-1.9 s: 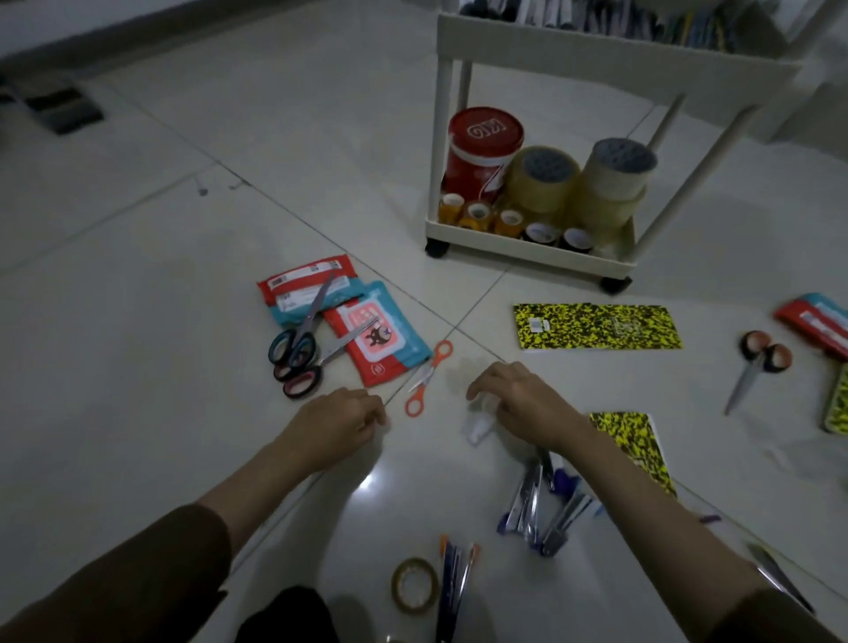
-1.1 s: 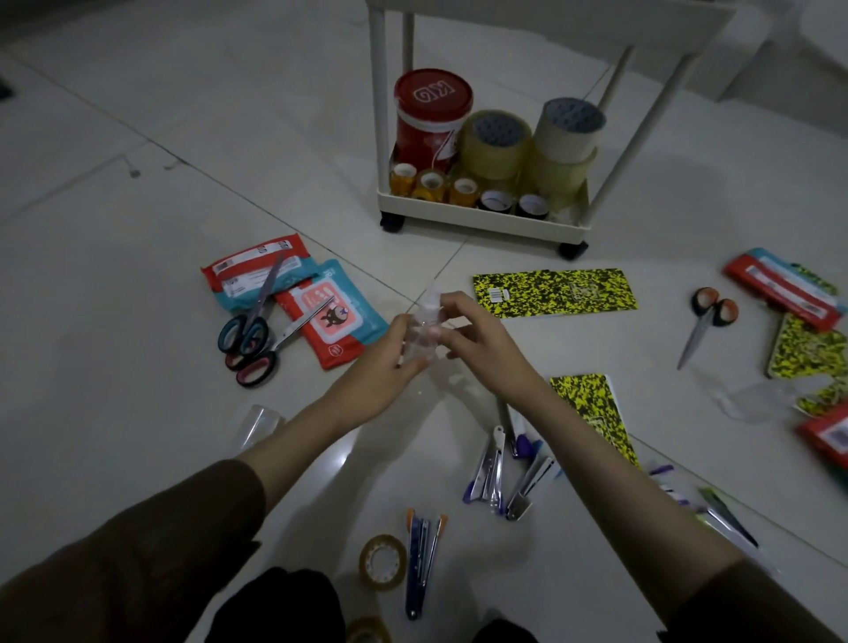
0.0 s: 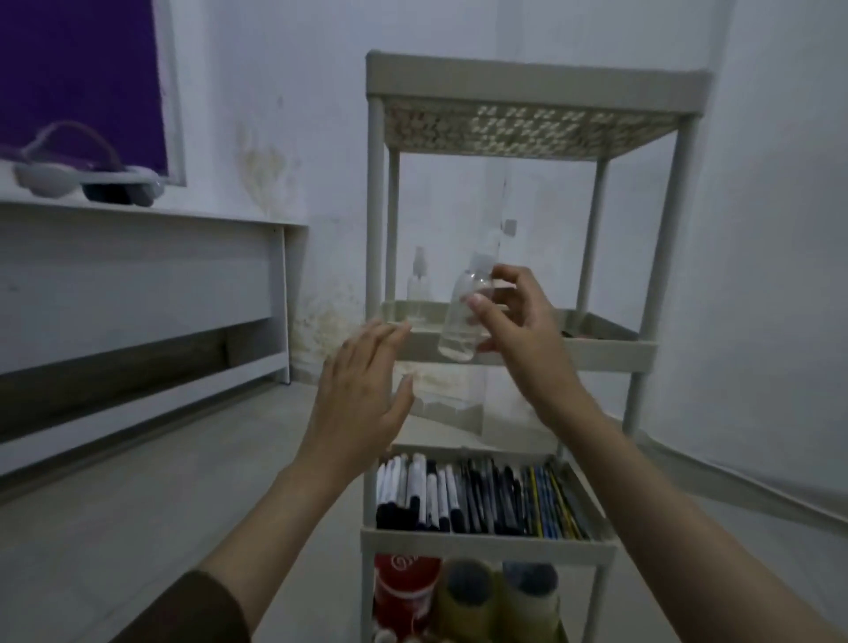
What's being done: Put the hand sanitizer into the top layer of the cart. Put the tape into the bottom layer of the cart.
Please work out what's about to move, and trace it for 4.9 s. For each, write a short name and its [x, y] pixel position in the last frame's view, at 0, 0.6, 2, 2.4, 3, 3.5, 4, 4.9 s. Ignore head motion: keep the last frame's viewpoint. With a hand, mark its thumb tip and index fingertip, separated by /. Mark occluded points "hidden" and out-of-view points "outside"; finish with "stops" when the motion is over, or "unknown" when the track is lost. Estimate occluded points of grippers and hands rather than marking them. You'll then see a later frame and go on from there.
clear hand sanitizer spray bottle: [469, 305] [439, 281] [435, 293] hidden hidden hidden hidden hidden
left hand: [413, 370]/[409, 317] [403, 374]/[404, 323] [389, 436]/[402, 419] outside outside unknown
right hand: [472, 293]/[479, 271] [437, 279]/[445, 269] [440, 342]/[431, 323] outside outside unknown

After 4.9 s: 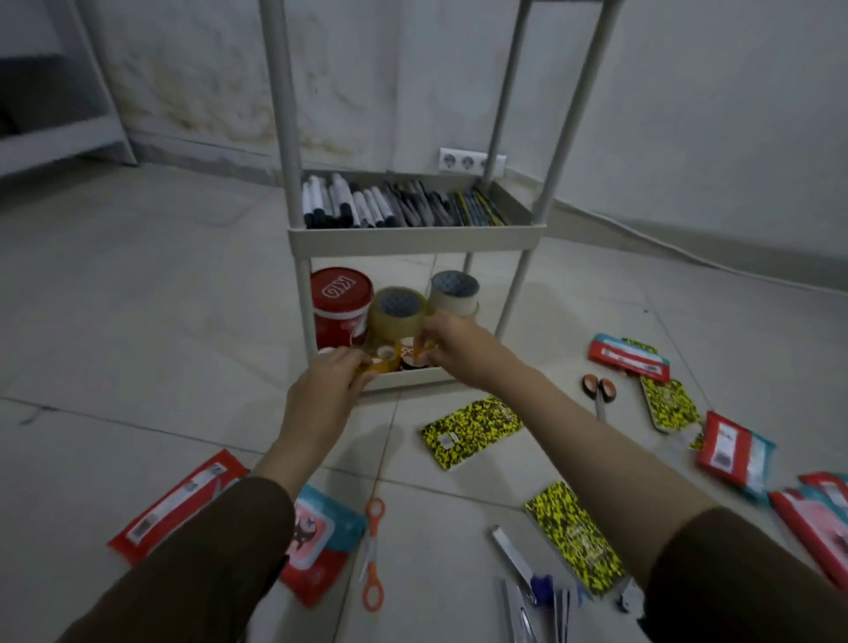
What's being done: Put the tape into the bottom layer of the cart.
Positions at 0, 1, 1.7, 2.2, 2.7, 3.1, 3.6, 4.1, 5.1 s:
thin yellowish tape roll: [412, 351] [372, 368] [384, 365] stops
small yellow tape roll: outside outside outside outside outside outside [663, 614] [443, 428] [333, 361]
left hand: [373, 367]/[368, 357] [349, 374]/[345, 345] [371, 385]/[349, 347] [482, 412]/[486, 415] outside outside [674, 607]/[672, 597] [444, 424]/[432, 412] [341, 422]/[338, 370]
right hand: [420, 354]/[418, 348] [385, 367]/[378, 358] [395, 373]/[388, 360] [504, 439]/[496, 440] outside outside [664, 632]/[671, 586] [454, 452]/[450, 435] [340, 355]/[337, 350]

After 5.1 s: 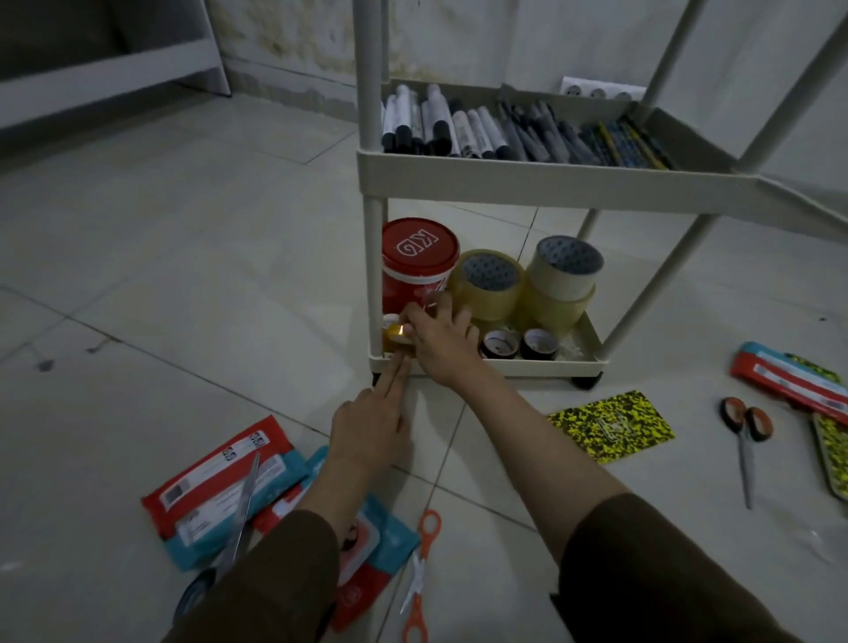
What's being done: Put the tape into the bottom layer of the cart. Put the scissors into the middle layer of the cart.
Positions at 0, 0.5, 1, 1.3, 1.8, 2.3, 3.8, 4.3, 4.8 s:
black and blue scissors: [228, 550] [228, 550] [228, 550] [228, 550] [228, 550] [221, 566] outside hidden hidden
black and red scissors: hidden hidden hidden hidden [309, 543] [265, 599] [776, 60] hidden outside
left hand: [401, 410]/[405, 347] [394, 402]/[395, 341] [399, 402]/[397, 346] [394, 408]/[398, 357] [282, 548]/[287, 538] [276, 626]/[220, 568] [578, 30]/[570, 34] unknown
right hand: [410, 329]/[406, 321] [429, 331]/[434, 311] [430, 337]/[444, 308] [445, 331]/[461, 316] [447, 604]/[433, 567] outside/[398, 599] outside unknown

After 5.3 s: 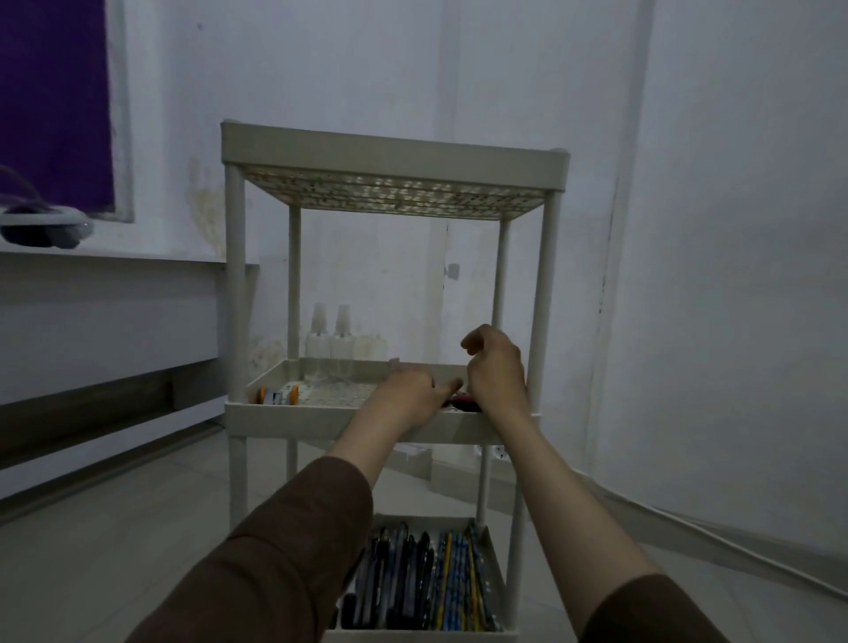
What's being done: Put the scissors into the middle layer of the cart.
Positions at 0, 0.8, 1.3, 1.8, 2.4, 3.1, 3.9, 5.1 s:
left hand: [451, 379]/[430, 390] [331, 573]/[350, 583] outside outside outside outside outside outside
right hand: [490, 365]/[464, 350] [409, 527]/[391, 514] outside outside outside outside outside outside

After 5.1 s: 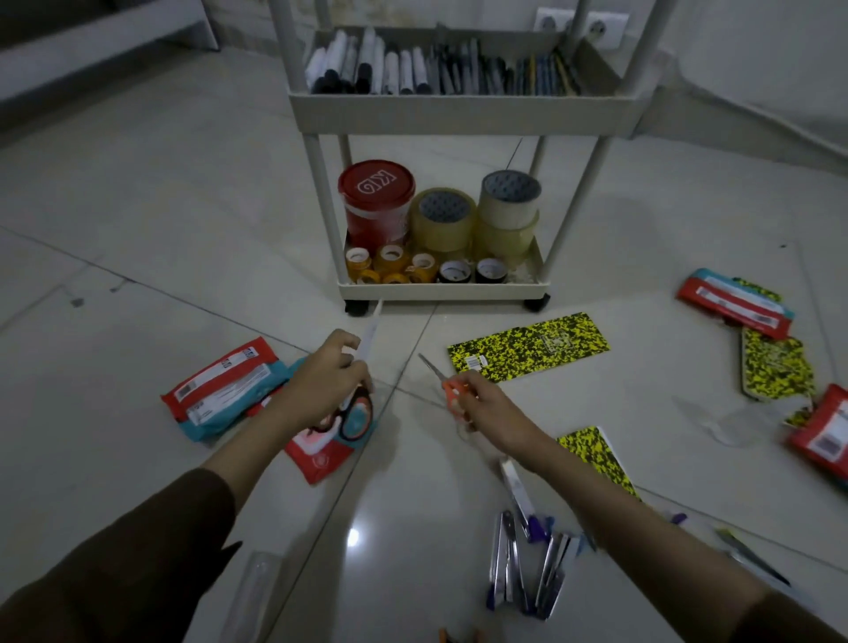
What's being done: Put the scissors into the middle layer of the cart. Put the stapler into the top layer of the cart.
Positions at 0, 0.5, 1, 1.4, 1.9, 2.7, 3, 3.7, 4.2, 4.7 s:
black and orange scissors: [352, 387] outside hidden outside outside outside outside hidden hidden hidden
small orange scissors: [450, 387] outside hidden hidden outside outside outside outside hidden hidden
left hand: [362, 364]/[366, 347] outside outside outside outside outside outside outside outside [636, 200]/[646, 212]
right hand: [450, 391]/[443, 392] [462, 75]/[509, 78] unknown

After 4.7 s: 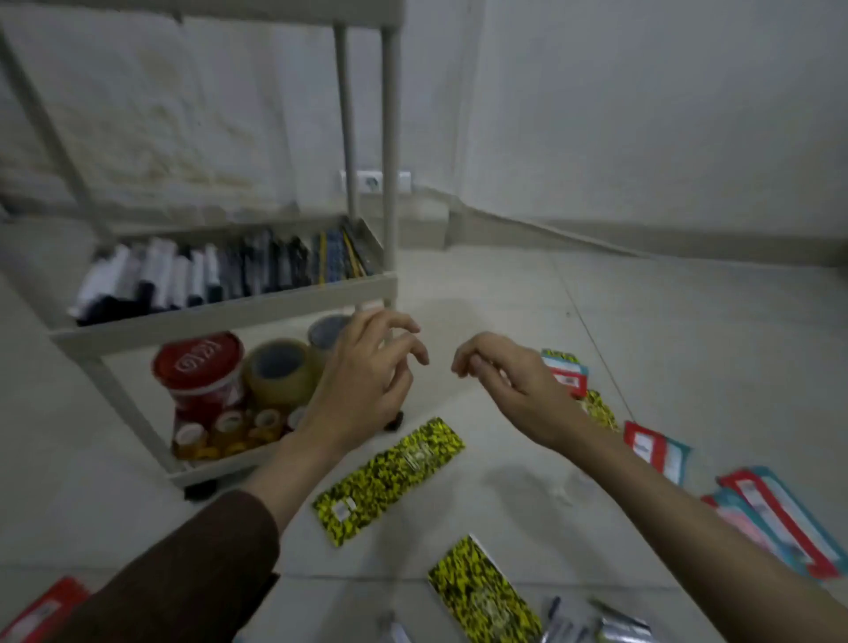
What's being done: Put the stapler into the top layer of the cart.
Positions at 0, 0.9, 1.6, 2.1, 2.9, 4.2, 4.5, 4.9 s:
purple and silver stapler: [560, 626] outside outside [580, 616] outside outside outside hidden
green and silver stapler: [620, 623] [627, 634] [607, 624] [606, 594] [5, 91] hidden hidden outside
left hand: [407, 365]/[421, 369] outside/[544, 606] outside/[543, 607] [563, 618]/[546, 603] [24, 173]/[28, 122] outside outside outside
right hand: [476, 369]/[458, 382] outside/[626, 608] outside [601, 617]/[604, 617] [148, 191]/[108, 171] outside outside outside

